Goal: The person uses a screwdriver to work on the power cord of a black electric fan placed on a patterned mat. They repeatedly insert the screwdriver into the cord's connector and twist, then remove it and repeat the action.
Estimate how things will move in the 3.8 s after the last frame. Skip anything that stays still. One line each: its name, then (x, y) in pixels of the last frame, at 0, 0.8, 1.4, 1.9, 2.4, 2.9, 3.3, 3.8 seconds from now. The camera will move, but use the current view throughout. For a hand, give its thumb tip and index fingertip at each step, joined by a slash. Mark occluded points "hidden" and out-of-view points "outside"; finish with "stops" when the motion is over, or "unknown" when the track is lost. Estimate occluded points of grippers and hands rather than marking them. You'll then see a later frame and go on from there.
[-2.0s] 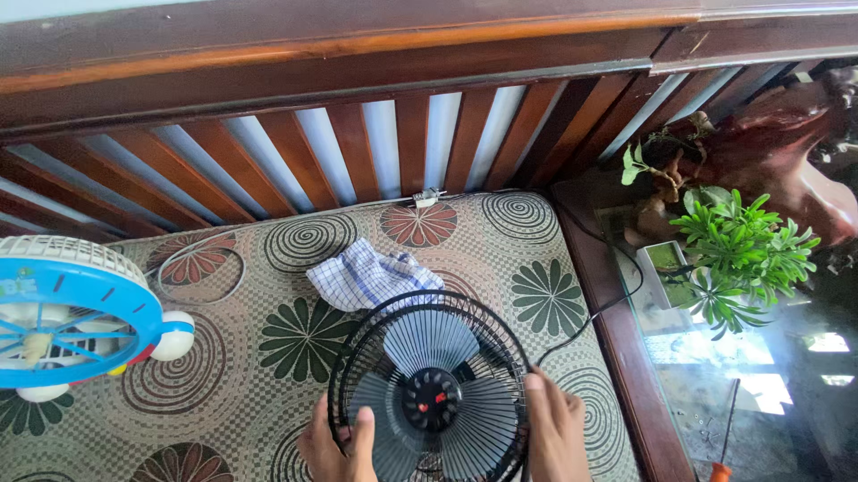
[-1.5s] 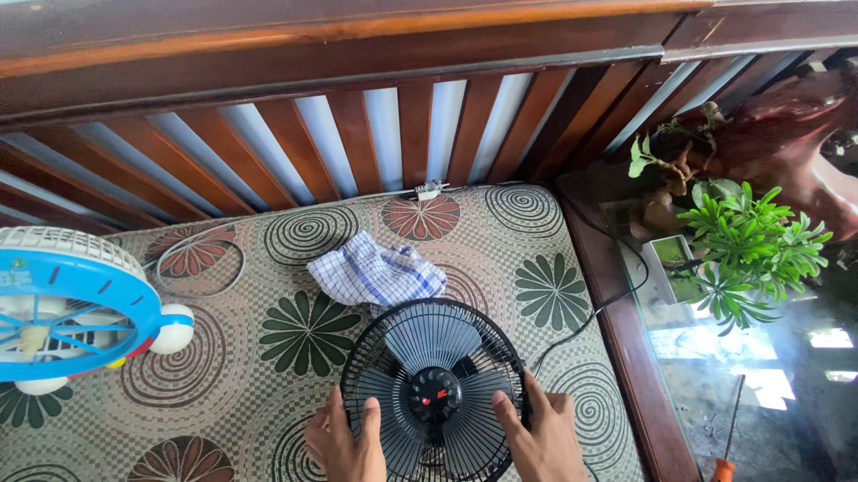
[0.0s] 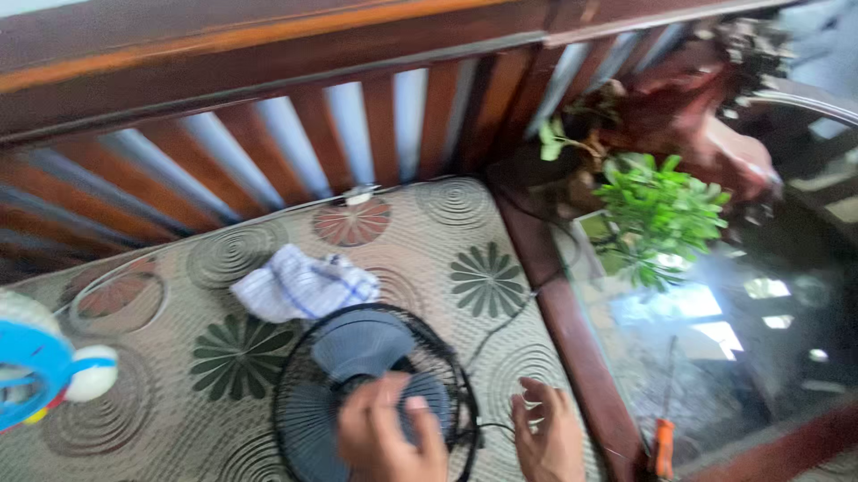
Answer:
black electric fan: (373, 406) (373, 406) (373, 406) (373, 406) (373, 406) (363, 425) stops
left hand: (417, 404)/(398, 384) (627, 382)/(629, 379) (629, 387)/(632, 383) (585, 408)/(584, 400) (404, 387)/(403, 378) (391, 349)/(396, 341) (400, 347)/(406, 337) (396, 344)/(408, 339)
right hand: (516, 402)/(524, 384) (651, 387)/(653, 383) (646, 396)/(653, 386) (632, 414)/(639, 416) (487, 397)/(491, 392) (404, 352)/(402, 343) (409, 349)/(405, 339) (401, 354)/(392, 347)

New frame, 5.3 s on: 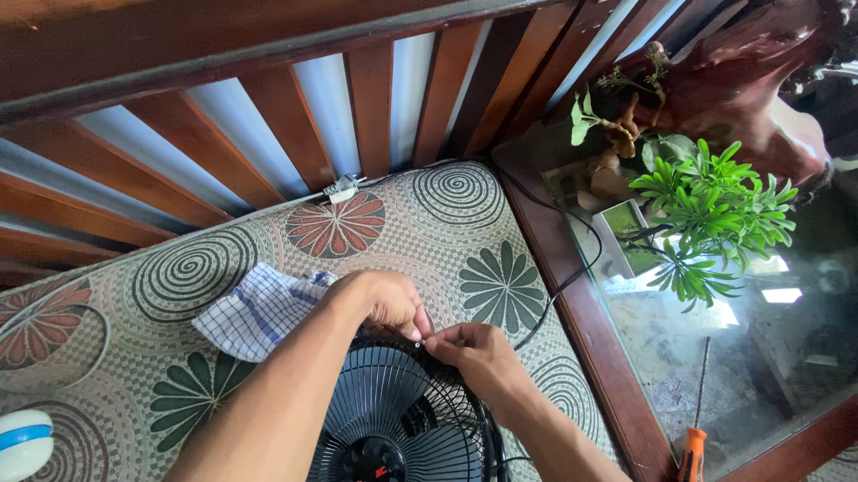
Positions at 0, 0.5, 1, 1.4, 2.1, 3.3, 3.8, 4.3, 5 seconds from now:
black-handled screwdriver: hidden hidden (461, 353) (471, 339) (482, 319) (443, 318) (415, 347) stops
left hand: (417, 341)/(428, 336) (419, 343)/(429, 337) (423, 336)/(432, 335) (424, 356)/(428, 344) (453, 387)/(424, 335) (451, 395)/(421, 341) (446, 386)/(421, 346) stops
right hand: (430, 345)/(432, 351) (454, 365)/(442, 349) (457, 373)/(456, 342) (479, 354)/(481, 329) (478, 334)/(489, 305) (439, 340)/(439, 310) (413, 357)/(399, 329) (450, 332)/(403, 338) (420, 336)/(423, 319)

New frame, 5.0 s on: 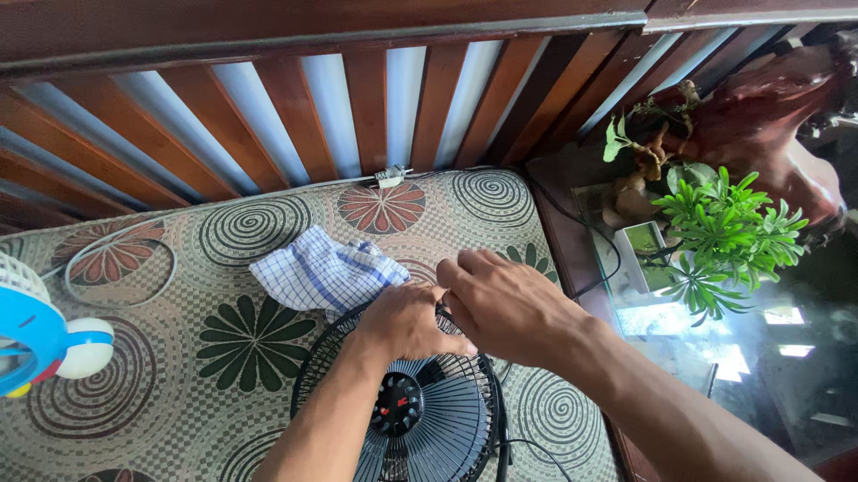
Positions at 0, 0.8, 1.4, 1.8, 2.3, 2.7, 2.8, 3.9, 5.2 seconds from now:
black-handled screwdriver: (445, 309) (444, 310) (443, 311) (441, 309) (448, 301) (454, 294) (455, 294) hidden (441, 301)
left hand: (467, 354)/(440, 303) (468, 338)/(453, 318) (472, 350)/(452, 301) (468, 348)/(441, 313) (467, 349)/(444, 310) (475, 351)/(433, 296) stops
right hand: (454, 299)/(457, 286) (430, 297)/(443, 280) (442, 294)/(451, 287) (440, 288)/(461, 279) (441, 286)/(467, 286) (482, 298)/(479, 287) (483, 297)/(481, 288) (444, 297)/(476, 290) (450, 295)/(448, 280)

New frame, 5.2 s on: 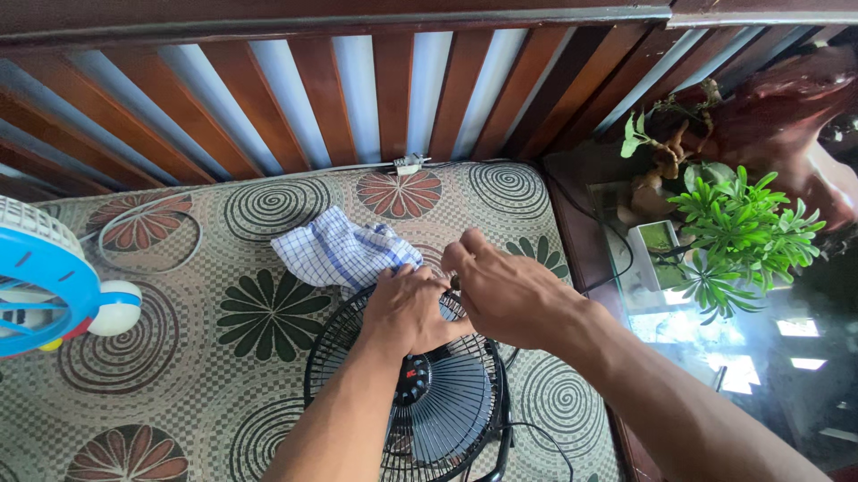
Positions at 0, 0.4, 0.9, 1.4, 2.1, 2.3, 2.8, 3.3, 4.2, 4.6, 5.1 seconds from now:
left hand: (482, 328)/(443, 280) (479, 329)/(442, 286) (479, 330)/(438, 284) (467, 329)/(436, 291) (462, 324)/(433, 287) (468, 328)/(440, 294) (474, 326)/(442, 289) (470, 325)/(430, 288) (471, 326)/(435, 279) (472, 320)/(444, 288) (473, 320)/(432, 288)
right hand: (464, 276)/(462, 263) (456, 274)/(475, 263) (455, 278)/(471, 265) (445, 272)/(464, 256) (453, 292)/(448, 272) (444, 295)/(446, 262) (454, 282)/(459, 266) (450, 276)/(453, 261) (448, 290)/(438, 257) (436, 273)/(457, 259) (436, 273)/(454, 262)

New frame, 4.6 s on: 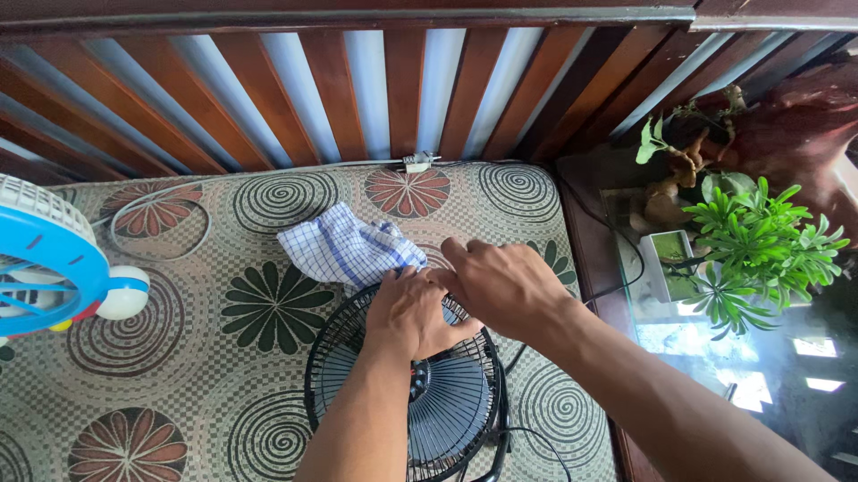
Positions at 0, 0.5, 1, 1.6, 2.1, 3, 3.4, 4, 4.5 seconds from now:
left hand: (481, 327)/(453, 292) (482, 326)/(441, 291) (479, 326)/(449, 289) (481, 328)/(447, 297) (483, 332)/(441, 276) (478, 334)/(442, 283) stops
right hand: (447, 278)/(468, 264) (446, 277)/(465, 267) (446, 287)/(462, 267) (440, 287)/(460, 267) (466, 292)/(455, 270) (452, 280)/(465, 268) (442, 290)/(435, 269) (445, 278)/(447, 261) (463, 273)/(458, 265)

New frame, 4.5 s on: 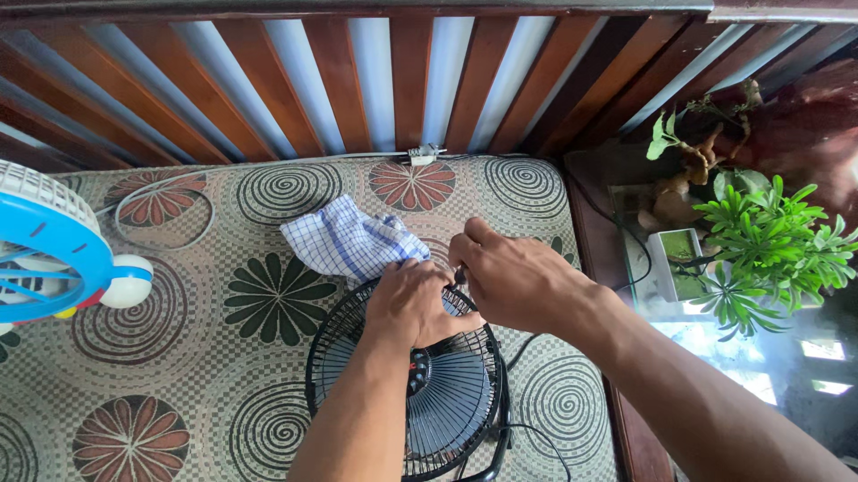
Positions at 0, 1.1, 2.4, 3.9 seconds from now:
right hand: (468, 268)/(463, 259) (465, 273)/(442, 244) (461, 268)/(462, 251) (449, 269)/(462, 255)

